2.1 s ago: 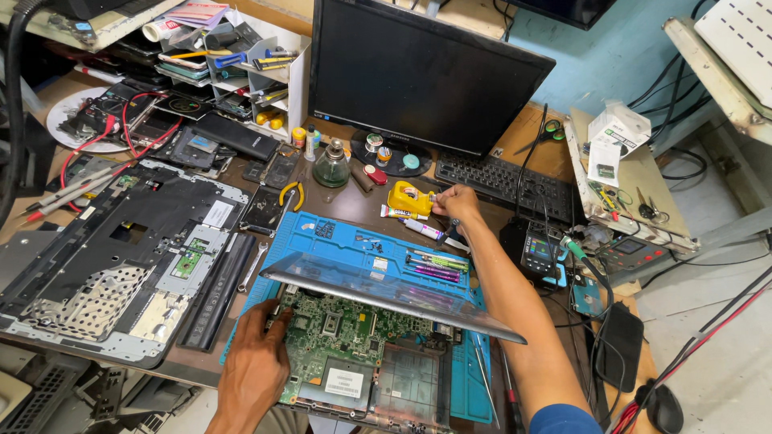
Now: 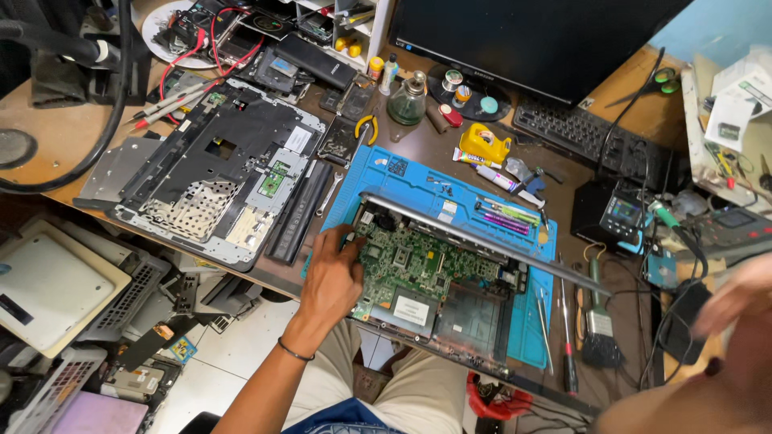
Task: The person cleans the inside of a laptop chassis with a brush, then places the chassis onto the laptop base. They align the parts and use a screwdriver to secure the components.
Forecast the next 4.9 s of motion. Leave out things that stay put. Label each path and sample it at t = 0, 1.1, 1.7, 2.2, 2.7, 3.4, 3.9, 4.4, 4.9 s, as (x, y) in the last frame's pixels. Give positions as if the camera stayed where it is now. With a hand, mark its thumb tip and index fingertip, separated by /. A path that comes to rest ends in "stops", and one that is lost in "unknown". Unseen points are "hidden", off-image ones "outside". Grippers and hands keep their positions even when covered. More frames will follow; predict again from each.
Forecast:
left hand: (352, 268)/(365, 245) (383, 298)/(380, 304) (374, 286)/(373, 283) (372, 250)/(362, 246) (366, 246)/(359, 246) (364, 243)/(355, 233) (363, 243)/(363, 239) (354, 253)/(368, 249) (360, 250)/(369, 251)
right hand: (738, 355)/(710, 335) (413, 313)/(406, 288) (405, 286)/(399, 287) (400, 232)/(398, 233) (385, 233)/(385, 234) (380, 234)/(382, 236) (380, 235)/(381, 239) (378, 237)/(380, 241) (395, 249)/(384, 240)

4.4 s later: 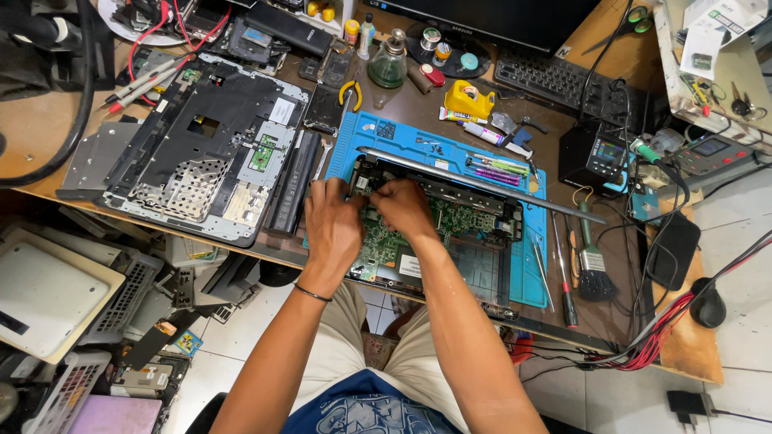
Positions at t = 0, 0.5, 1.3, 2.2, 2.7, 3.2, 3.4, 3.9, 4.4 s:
open laptop with exposed motherboard: (439, 223) (439, 223) (439, 223) (439, 223) (439, 223) (439, 223) (439, 223) (436, 213) (451, 202)
left hand: (352, 222)/(365, 217) (358, 218)/(367, 219) (343, 227)/(368, 212) (357, 226)/(373, 207) (359, 222)/(371, 214) (350, 231)/(366, 213) (348, 238)/(351, 215) (357, 245)/(345, 213) (355, 247)/(345, 215)
right hand: (374, 205)/(376, 209) (393, 213)/(381, 207) (387, 236)/(372, 210) (564, 336)/(558, 375) unknown

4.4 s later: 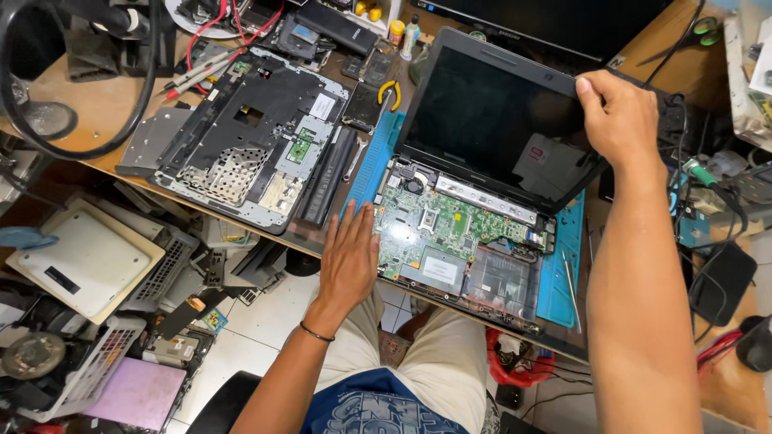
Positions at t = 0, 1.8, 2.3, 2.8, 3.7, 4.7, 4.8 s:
right hand: (586, 89)/(579, 90) (547, 296)/(552, 279) (544, 294)/(548, 278) stops

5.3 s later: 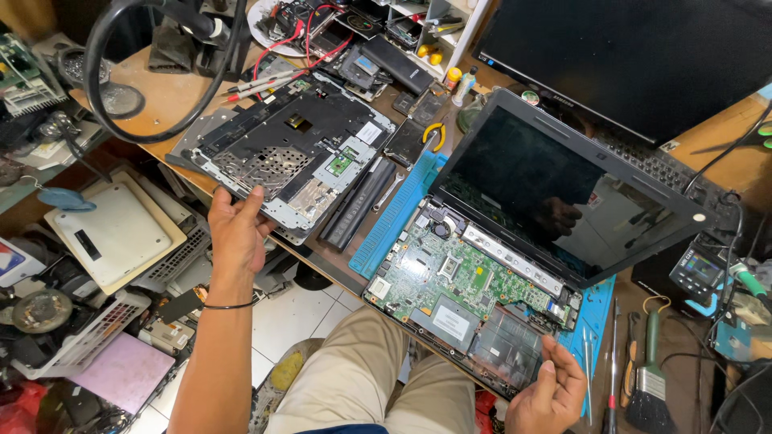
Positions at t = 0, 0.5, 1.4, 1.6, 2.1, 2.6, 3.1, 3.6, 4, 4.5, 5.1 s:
black and silver laptop palmrest chassis: (291, 151) (282, 156) (272, 181) (287, 190) (298, 222) (316, 211) (323, 222) (526, 316) (551, 355) (538, 362) (538, 367)
green-handled paint brush: (651, 376) (651, 376) (651, 376) (651, 376) (651, 376) (651, 376) (651, 376) (651, 376) (651, 376) (651, 376) (700, 393)
left hand: (259, 196)/(219, 197) (253, 204)/(225, 226) (198, 245)/(189, 237) (205, 246)/(199, 234) (207, 245)/(205, 230) (205, 256)/(210, 237) (210, 260)/(212, 234) (403, 276)/(412, 249) (440, 281)/(448, 263) (453, 301)/(450, 271) (466, 311)/(461, 280)
right hand: (555, 369)/(563, 358) (557, 372)/(563, 357) (553, 375)/(559, 359) (552, 372)/(559, 359) (552, 372)/(560, 358) (551, 371)/(558, 358) (498, 351)/(498, 333) (556, 400)/(562, 381) outside (686, 399)/(671, 388) (673, 416)/(687, 406)

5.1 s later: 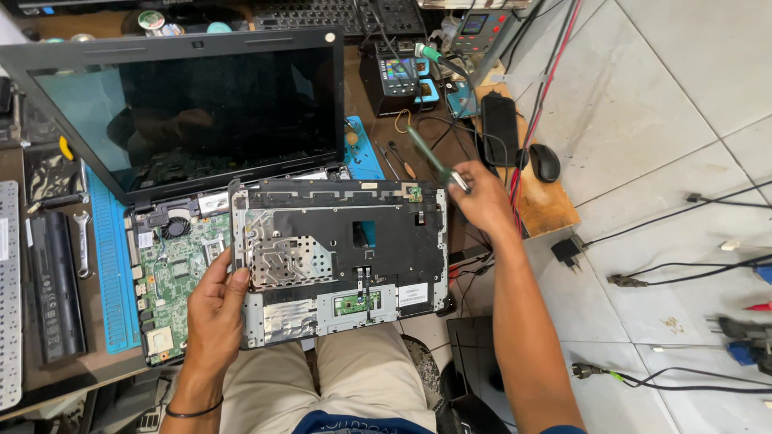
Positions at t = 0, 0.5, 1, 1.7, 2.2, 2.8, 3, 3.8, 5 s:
green-handled paint brush: (444, 169) (460, 221) (352, 325) (460, 270) (467, 261) (462, 238) (380, 253) (404, 215) (473, 197)
right hand: (453, 194)/(456, 179) (436, 244)/(470, 217) (335, 345)/(330, 325) (439, 278)/(445, 264) (444, 270)/(451, 252) (457, 234)/(457, 220) (382, 250)/(368, 236) (389, 227)/(379, 211) (463, 207)/(468, 192)

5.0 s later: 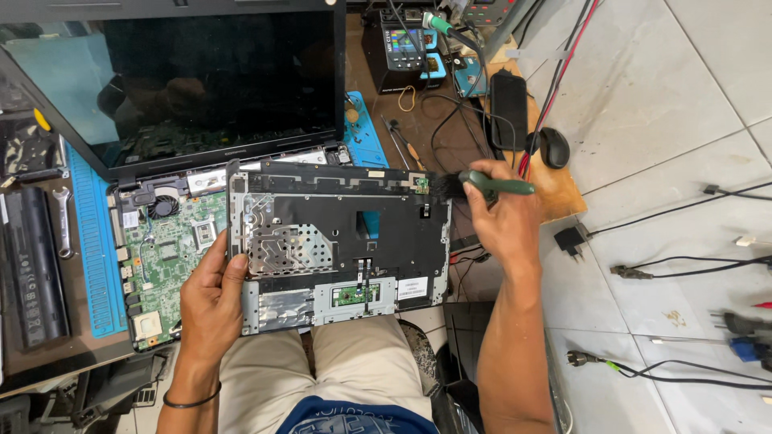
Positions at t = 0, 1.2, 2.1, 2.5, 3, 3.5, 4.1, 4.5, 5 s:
green-handled paint brush: (482, 184) (497, 184) (455, 251) (428, 234) (336, 360) (335, 353) (459, 304) (474, 315) (422, 268)
left hand: (243, 267)/(225, 238) (242, 266)/(223, 239) (232, 265)/(230, 234) (231, 262)/(235, 230) (240, 260)/(234, 230) (239, 261)/(234, 230) (238, 265)/(240, 235) (243, 268)/(244, 237) (230, 263)/(229, 233)
right hand: (470, 193)/(476, 177) (475, 204)/(482, 186) (442, 262)/(428, 263) (411, 236)/(416, 205) (316, 378)/(302, 344) (314, 365)/(308, 340) (447, 305)/(445, 280) (457, 318)/(452, 297) (407, 273)/(408, 246)

